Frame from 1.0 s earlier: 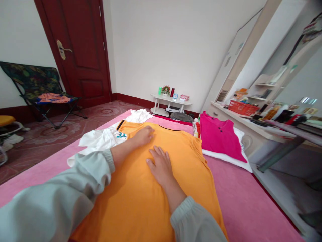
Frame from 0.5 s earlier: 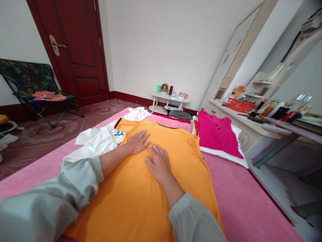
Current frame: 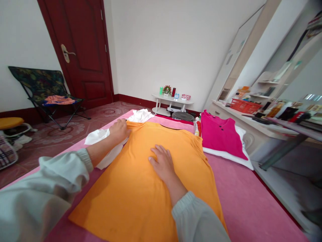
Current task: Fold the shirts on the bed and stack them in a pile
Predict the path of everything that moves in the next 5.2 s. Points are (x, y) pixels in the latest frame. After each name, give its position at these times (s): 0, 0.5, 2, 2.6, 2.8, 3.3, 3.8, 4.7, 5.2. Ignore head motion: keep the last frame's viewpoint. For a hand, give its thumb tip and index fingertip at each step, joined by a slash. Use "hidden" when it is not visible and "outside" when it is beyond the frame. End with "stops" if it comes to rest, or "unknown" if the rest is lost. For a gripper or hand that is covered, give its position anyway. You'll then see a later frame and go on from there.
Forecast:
orange T-shirt with black trim: (153, 176) (155, 177) (160, 178) (172, 177) (172, 173) (169, 172) (168, 172) (166, 162) (166, 164)
left hand: (132, 130)/(126, 125) (130, 130)/(126, 129) (111, 192)/(109, 185) outside/(163, 236) (171, 193)/(175, 190) (153, 150)/(160, 139) (151, 145)/(153, 139) stops
right hand: (151, 158)/(151, 150) (151, 158)/(151, 150) (165, 135)/(166, 130) (171, 135)/(172, 131) (169, 135)/(171, 132) (175, 139)/(180, 134) (176, 140)/(180, 132) (169, 129)/(169, 130) (161, 130)/(161, 127)

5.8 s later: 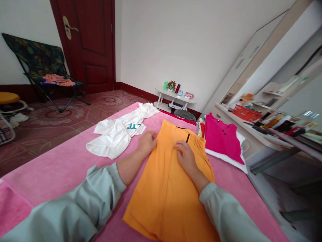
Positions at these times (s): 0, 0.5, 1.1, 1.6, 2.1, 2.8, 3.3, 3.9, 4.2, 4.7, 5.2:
orange T-shirt with black trim: (175, 171) (177, 174) (180, 178) (180, 178) (180, 177) (176, 172) (177, 172) (175, 170) (175, 170) (172, 171) (174, 174)
left hand: (155, 140)/(157, 135) (138, 167)/(156, 171) (157, 206)/(170, 202) (165, 202)/(167, 205) (164, 209)/(167, 211) (174, 157)/(174, 148) (174, 157)/(174, 148) (174, 157)/(173, 149) (174, 157)/(173, 148) (172, 157)/(173, 147) (172, 157)/(173, 149)
right hand: (181, 151)/(174, 147) (178, 153)/(171, 150) (180, 154)/(173, 151) (181, 151)/(177, 146) (182, 150)/(182, 142) (195, 149)/(196, 143) (200, 153)/(201, 153) (185, 138)/(185, 135) (182, 141)/(186, 138) (183, 140)/(184, 135) (203, 215)/(195, 191)

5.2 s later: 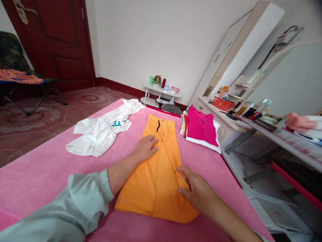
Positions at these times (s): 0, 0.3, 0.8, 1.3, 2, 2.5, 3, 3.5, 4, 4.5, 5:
orange T-shirt with black trim: (158, 161) (156, 161) (155, 161) (156, 161) (151, 159) (151, 157) (153, 158) (156, 156) (157, 154) stops
left hand: (158, 148)/(159, 141) (157, 142)/(158, 133) (162, 129)/(162, 127) (163, 131)/(160, 130) (156, 122)/(154, 120) (159, 134)/(160, 126) (155, 128)/(155, 131) (155, 130)/(156, 128) (153, 126)/(151, 126) (156, 132)/(156, 130) (153, 129)/(153, 125)
right hand: (183, 189)/(177, 173) (170, 183)/(163, 178) (171, 186)/(164, 182) (169, 184)/(162, 182) (148, 205)/(139, 183) (166, 211)/(161, 207) (172, 213)/(173, 216) (169, 128)/(168, 125) (169, 121)/(167, 119) (158, 125)/(156, 124) (162, 119)/(161, 116)

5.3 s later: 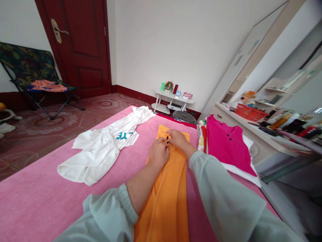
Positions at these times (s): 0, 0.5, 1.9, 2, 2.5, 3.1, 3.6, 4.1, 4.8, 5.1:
orange T-shirt with black trim: (170, 175) (169, 175) (166, 181) (166, 180) (166, 178) (164, 182) (164, 182) (164, 182) (166, 183) (168, 186)
left hand: (167, 148)/(170, 148) (167, 148)/(168, 141) (174, 153)/(175, 149) (175, 154)/(175, 149) (177, 163)/(190, 159) (179, 159)/(184, 156) (168, 156)/(176, 146) (147, 207)/(167, 201) outside outside
right hand: (169, 139)/(165, 133) (177, 132)/(175, 125) (188, 179)/(189, 185) (190, 180)/(191, 186) (189, 177)/(194, 186) (192, 156)/(188, 149) (192, 164)/(192, 155) outside outside outside

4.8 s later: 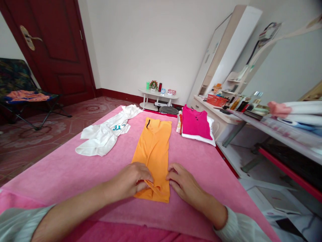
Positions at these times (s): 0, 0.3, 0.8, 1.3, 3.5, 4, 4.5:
left hand: (151, 185)/(154, 187) (154, 188)/(157, 189) (161, 191)/(162, 190) (172, 183)/(174, 186) unknown
right hand: (172, 181)/(166, 180) (181, 184)/(175, 184) (169, 159)/(167, 159) (175, 160)/(174, 162) unknown

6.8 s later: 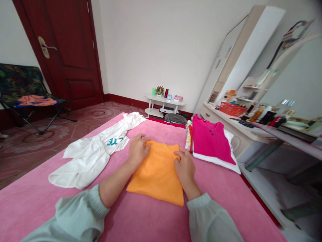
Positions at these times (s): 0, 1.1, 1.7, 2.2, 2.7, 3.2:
left hand: (149, 145)/(152, 140) (156, 169)/(157, 158) (161, 151)/(160, 144) (157, 151)/(153, 143) (147, 170)/(142, 157) (143, 175)/(134, 174)
right hand: (179, 157)/(174, 151) (169, 172)/(173, 160) (164, 153)/(169, 146) (171, 155)/(179, 149) (174, 174)/(183, 164) (171, 182)/(168, 182)

